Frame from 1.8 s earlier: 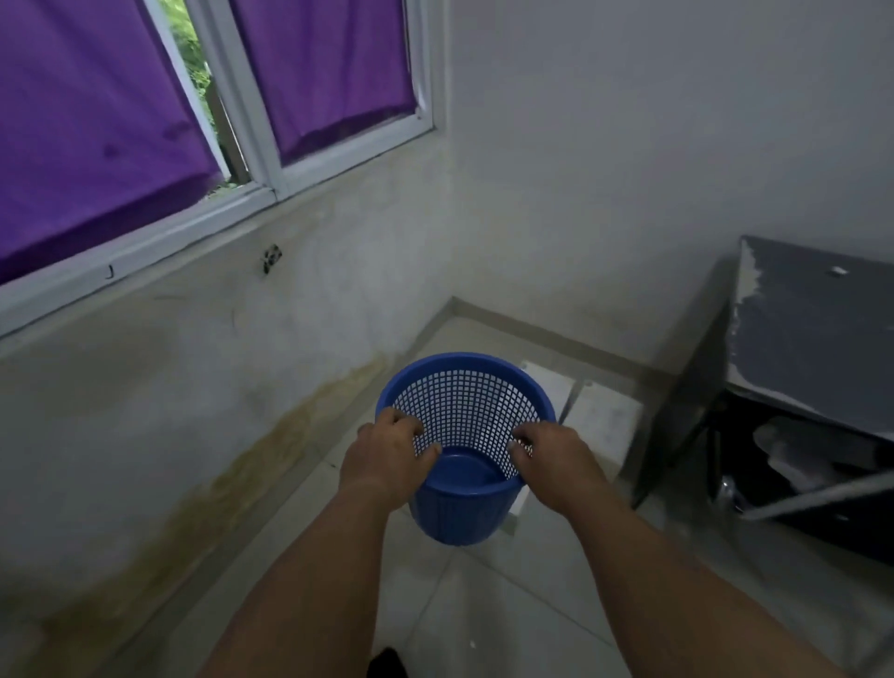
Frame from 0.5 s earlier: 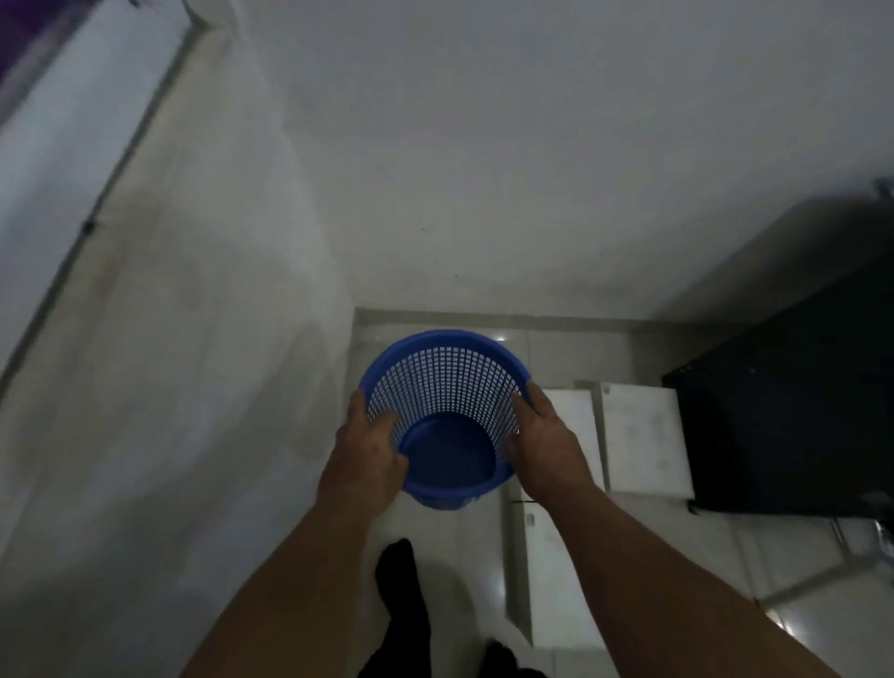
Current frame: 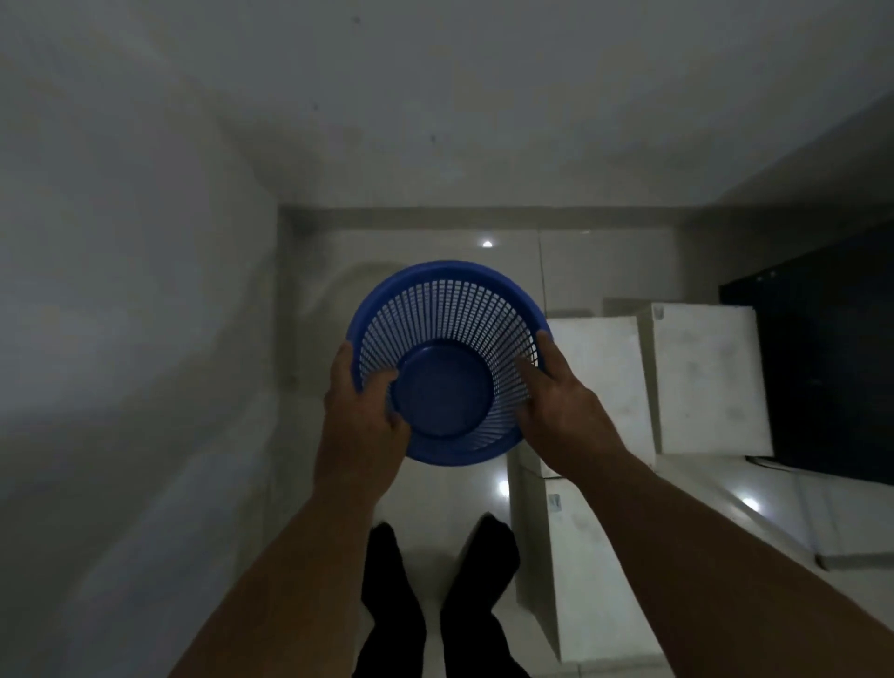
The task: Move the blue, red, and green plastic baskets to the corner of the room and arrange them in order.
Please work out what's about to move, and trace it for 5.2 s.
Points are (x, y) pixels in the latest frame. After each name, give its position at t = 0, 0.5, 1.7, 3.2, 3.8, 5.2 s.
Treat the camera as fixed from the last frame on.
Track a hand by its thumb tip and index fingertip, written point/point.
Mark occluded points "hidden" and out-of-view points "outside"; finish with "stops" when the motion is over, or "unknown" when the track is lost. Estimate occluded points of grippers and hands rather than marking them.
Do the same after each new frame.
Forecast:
blue plastic mesh basket: (447, 363) (475, 360) (486, 342) stops
left hand: (390, 410)/(397, 371) (457, 416)/(443, 368) unknown

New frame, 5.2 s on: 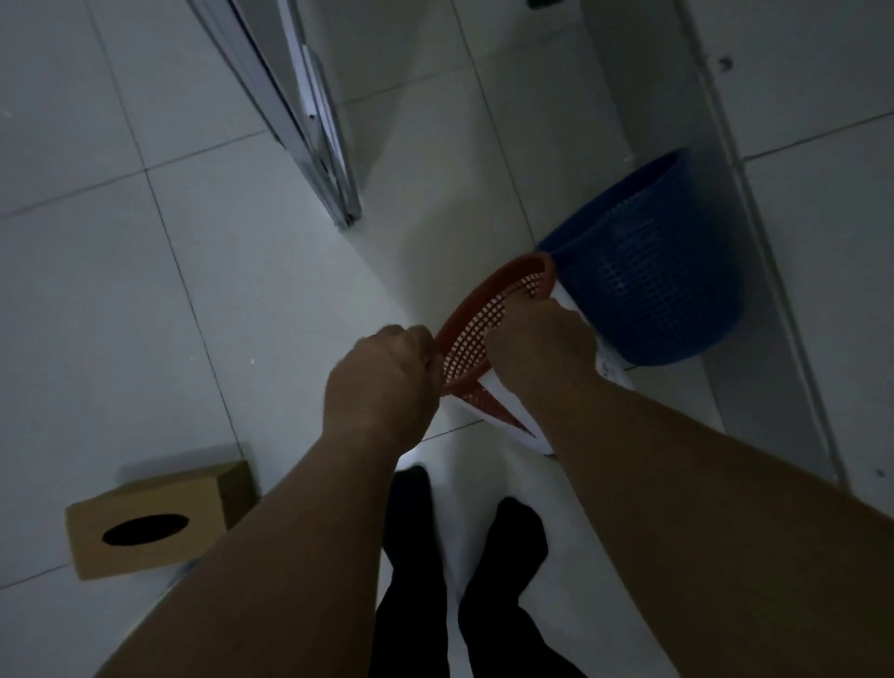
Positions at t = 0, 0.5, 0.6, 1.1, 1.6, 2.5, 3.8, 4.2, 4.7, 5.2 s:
red plastic mesh basket with white paper: (510, 350) (547, 365) (545, 361) (846, 206) hidden hidden hidden outside outside outside
left hand: (442, 346)/(428, 343) (530, 393)/(493, 321) (525, 405)/(483, 288) unknown
right hand: (506, 314)/(518, 315) (700, 360)/(683, 328) (735, 344)/(718, 301) unknown

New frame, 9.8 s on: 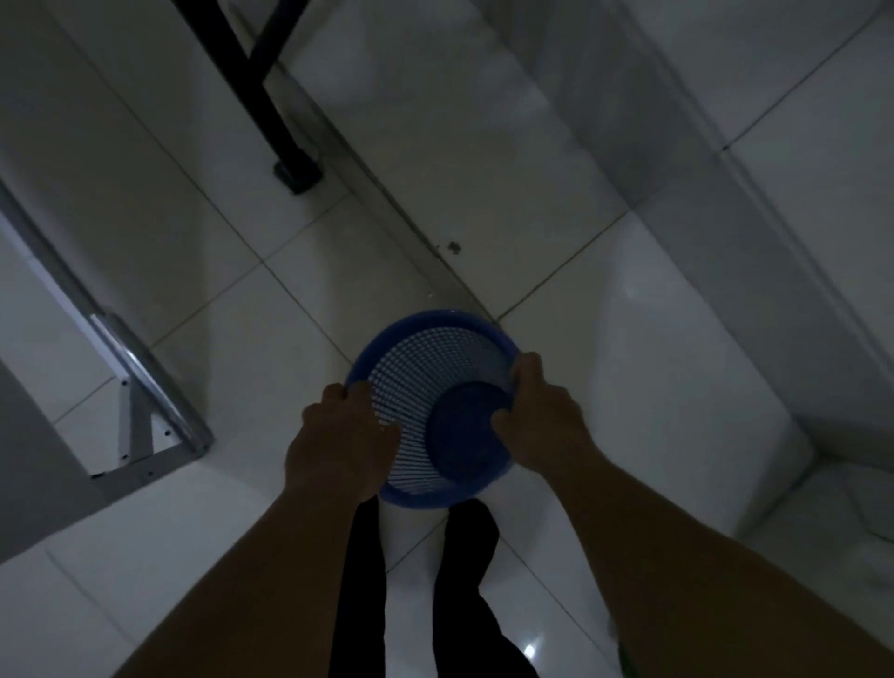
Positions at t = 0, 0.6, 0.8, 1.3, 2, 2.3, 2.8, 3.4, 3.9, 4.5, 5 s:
blue plastic mesh basket: (437, 408) (506, 297) (601, 242) hidden hidden hidden hidden outside outside outside hidden
left hand: (397, 416)/(368, 385) (116, 387)/(73, 132) unknown

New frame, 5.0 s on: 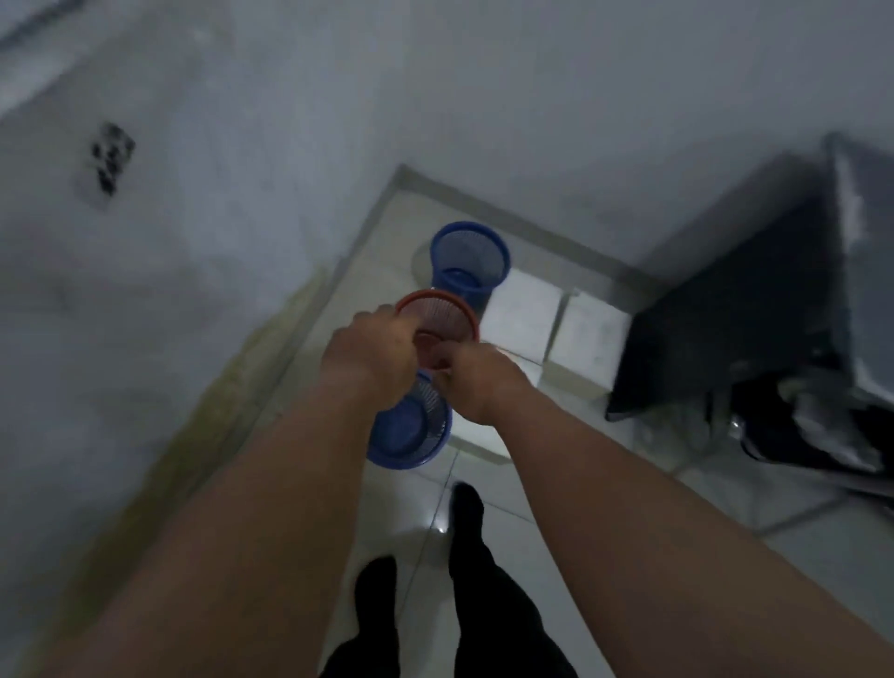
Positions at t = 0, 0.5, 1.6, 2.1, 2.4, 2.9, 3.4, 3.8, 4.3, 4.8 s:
left hand: (406, 348)/(413, 324) outside unknown
right hand: (431, 376)/(427, 357) outside unknown

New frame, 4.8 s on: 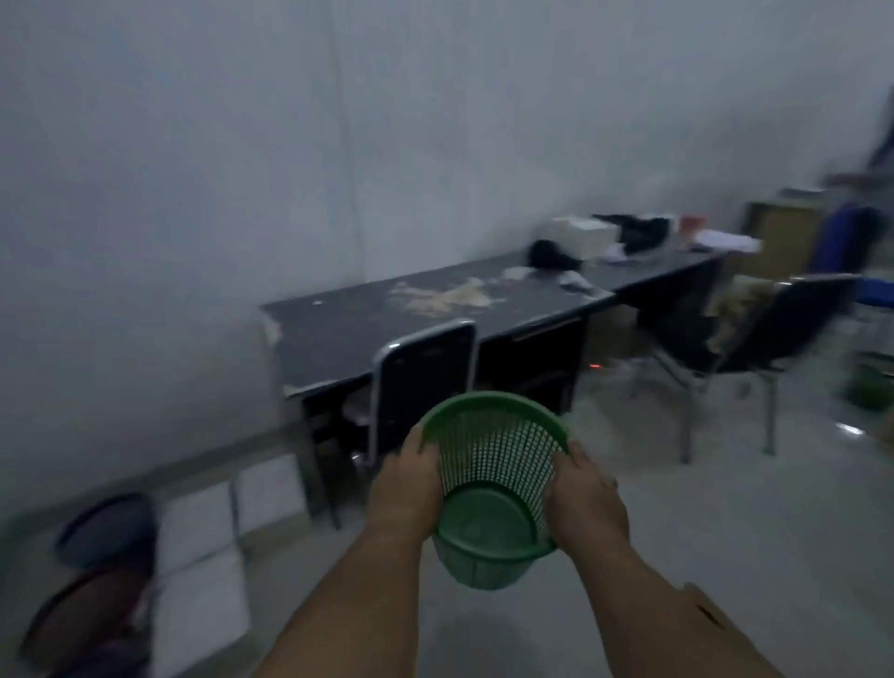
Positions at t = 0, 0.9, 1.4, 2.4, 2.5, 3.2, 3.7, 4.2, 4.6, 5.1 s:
green plastic mesh basket: (493, 485) (223, 576) (55, 616) outside outside (17, 592) (15, 588) (15, 588) hidden hidden
left hand: (434, 470)/(440, 447) (133, 605)/(123, 587) outside outside outside outside outside (21, 440)/(44, 430) (141, 485)/(168, 470) (398, 634)/(427, 614)
right hand: (560, 479)/(558, 453) (265, 506)/(249, 493) (82, 545)/(94, 528) outside outside/(6, 546) (43, 577)/(55, 558) outside (20, 458)/(44, 454) (145, 501)/(177, 494) (405, 666)/(433, 657)

